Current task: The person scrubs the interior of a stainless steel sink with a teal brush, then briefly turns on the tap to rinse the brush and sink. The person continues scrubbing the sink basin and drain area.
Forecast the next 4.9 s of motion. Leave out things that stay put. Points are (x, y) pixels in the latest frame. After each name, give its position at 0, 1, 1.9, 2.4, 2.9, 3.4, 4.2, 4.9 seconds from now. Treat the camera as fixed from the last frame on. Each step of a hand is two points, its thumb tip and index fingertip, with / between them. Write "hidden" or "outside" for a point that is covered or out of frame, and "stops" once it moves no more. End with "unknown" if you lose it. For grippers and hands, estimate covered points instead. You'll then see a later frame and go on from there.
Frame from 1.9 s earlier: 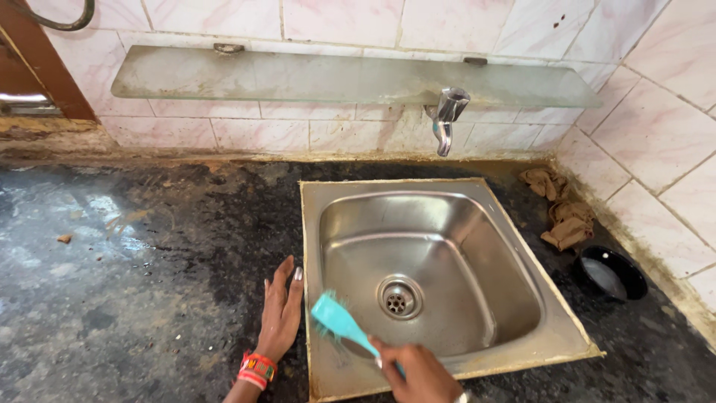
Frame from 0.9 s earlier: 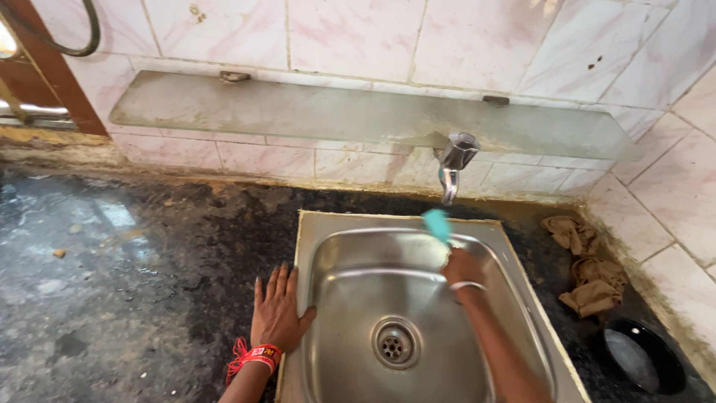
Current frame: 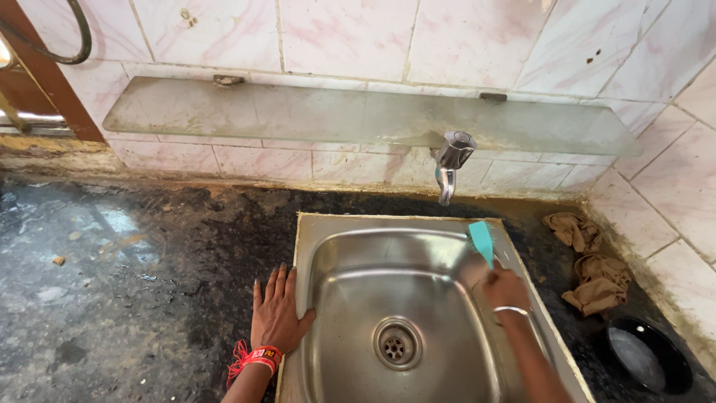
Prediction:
teal scrub brush: (486, 249) (324, 327) (497, 243) (348, 242) (528, 226) (545, 283) (528, 280) outside
left hand: (313, 311)/(289, 268) (297, 284)/(270, 253) (314, 311)/(296, 266) stops
right hand: (491, 275)/(491, 264) (348, 350)/(335, 332) (502, 258)/(500, 256) (362, 270)/(360, 263) (540, 244)/(535, 237) (568, 301)/(556, 296) (549, 298)/(535, 287) outside

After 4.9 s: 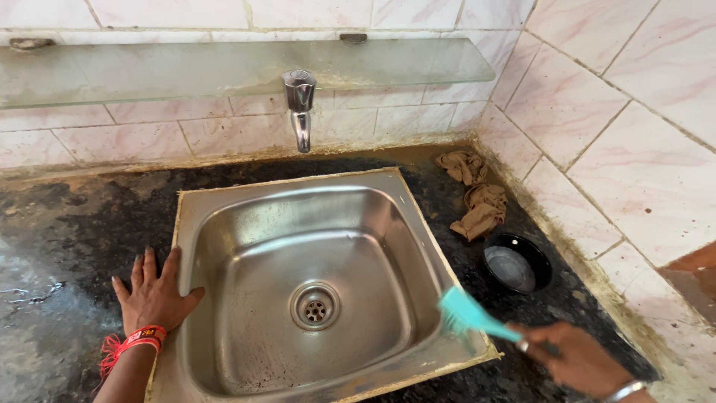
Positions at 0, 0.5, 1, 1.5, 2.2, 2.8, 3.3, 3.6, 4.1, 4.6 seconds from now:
teal scrub brush: (488, 325) (328, 396) (420, 337) (402, 334) (326, 364) (272, 383) (460, 351) (300, 399) (355, 365) (231, 371)
left hand: (201, 294)/(172, 249) (203, 295)/(174, 250) (206, 292)/(175, 247) (203, 292)/(171, 249) (202, 292)/(171, 251) (204, 292)/(172, 251) (207, 292)/(176, 250) (205, 289)/(175, 252) (199, 285)/(174, 255) (160, 266)/(162, 256)
right hand: (524, 355)/(512, 344) (380, 402)/(370, 395) (454, 339)/(439, 338) (433, 319)/(423, 322) (354, 338)/(374, 344) (314, 373)/(299, 372) (491, 351)/(465, 345) (338, 390)/(320, 397) (381, 359)/(366, 364) (264, 371)/(255, 366)

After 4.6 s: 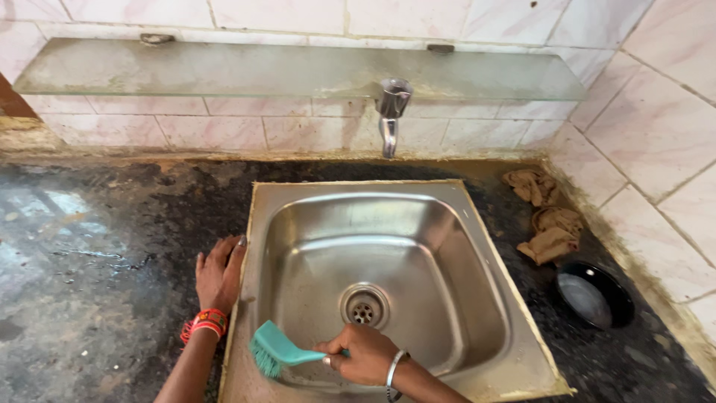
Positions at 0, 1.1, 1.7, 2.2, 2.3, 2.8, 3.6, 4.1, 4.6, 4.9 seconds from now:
teal scrub brush: (300, 356) (281, 273) (292, 233) (335, 208) (381, 205) (326, 213) (341, 203) (347, 188) (373, 195) (312, 206)
left hand: (240, 247)/(240, 238) (247, 249)/(243, 242) (264, 265)/(248, 241) (265, 273)/(247, 240) stops
right hand: (331, 361)/(321, 355) (302, 287)/(303, 291) (293, 269)/(300, 246) (344, 249)/(348, 232) (386, 242)/(389, 230) (331, 249)/(335, 233) (350, 236)/(350, 229) (358, 224)/(358, 210) (379, 232)/(373, 225) (327, 240)/(323, 227)

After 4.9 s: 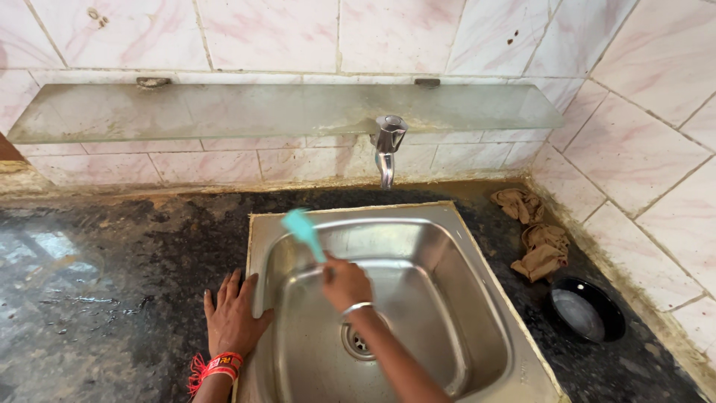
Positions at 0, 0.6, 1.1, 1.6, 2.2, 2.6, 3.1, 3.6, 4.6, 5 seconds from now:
teal scrub brush: (311, 240) (356, 233) (423, 232) (442, 248) (394, 246) (381, 251) (433, 258) (391, 241) (415, 253) (346, 252)
right hand: (328, 273)/(323, 260) (363, 271)/(365, 268) (429, 261)/(431, 247) (467, 275)/(462, 260) (426, 267)/(422, 256) (405, 269)/(404, 261) (453, 265)/(455, 259) (410, 250)/(414, 241) (429, 262)/(437, 259) (365, 260)/(373, 252)

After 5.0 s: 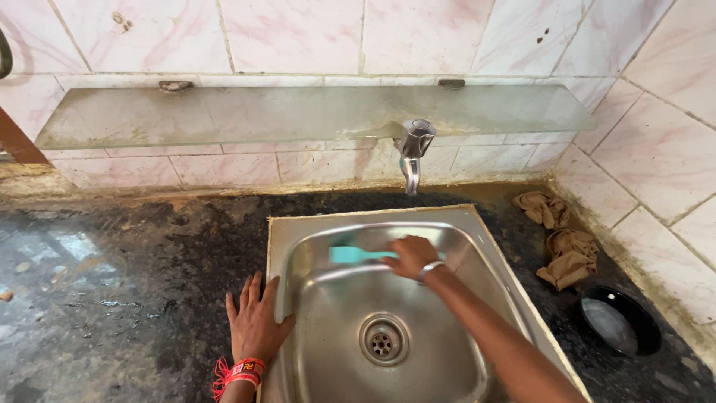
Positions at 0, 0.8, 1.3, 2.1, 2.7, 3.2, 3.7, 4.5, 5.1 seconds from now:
teal scrub brush: (365, 255) (387, 268) (419, 280) (441, 287) (314, 298) (313, 297) (316, 280) (341, 258) (452, 262)
left hand: (291, 319)/(273, 278) (290, 319)/(272, 278) (288, 321)/(272, 279) (287, 321)/(271, 280) (287, 311)/(273, 280) (277, 304)/(271, 280) stops
right hand: (385, 264)/(392, 256) (401, 273)/(410, 271) (423, 297)/(423, 291) (450, 302)/(450, 293) (325, 301)/(322, 302) (323, 308)/(320, 303) (327, 287)/(322, 289) (362, 256)/(369, 262) (465, 276)/(463, 270)

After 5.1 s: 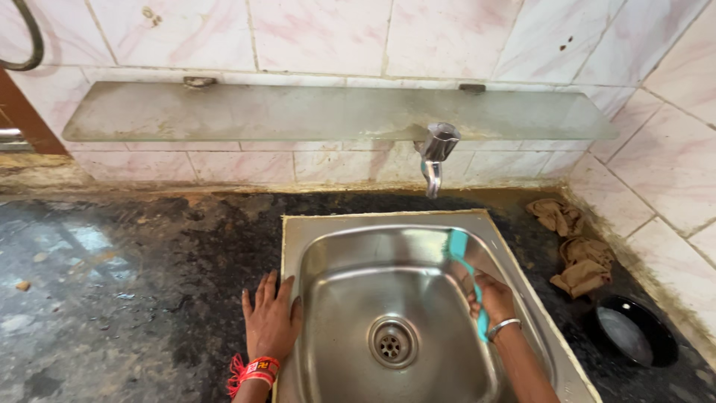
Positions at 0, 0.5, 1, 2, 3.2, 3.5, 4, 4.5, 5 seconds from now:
teal scrub brush: (465, 265) (461, 270) (476, 256) (398, 256) (356, 250) (349, 269) (435, 284) (353, 302) (460, 305)
right hand: (478, 279)/(476, 274) (483, 297)/(480, 281) (497, 278)/(493, 262) (415, 267)/(414, 256) (379, 260)/(376, 249) (369, 273)/(366, 266) (451, 301)/(449, 291) (369, 322)/(369, 319) (468, 324)/(468, 322)

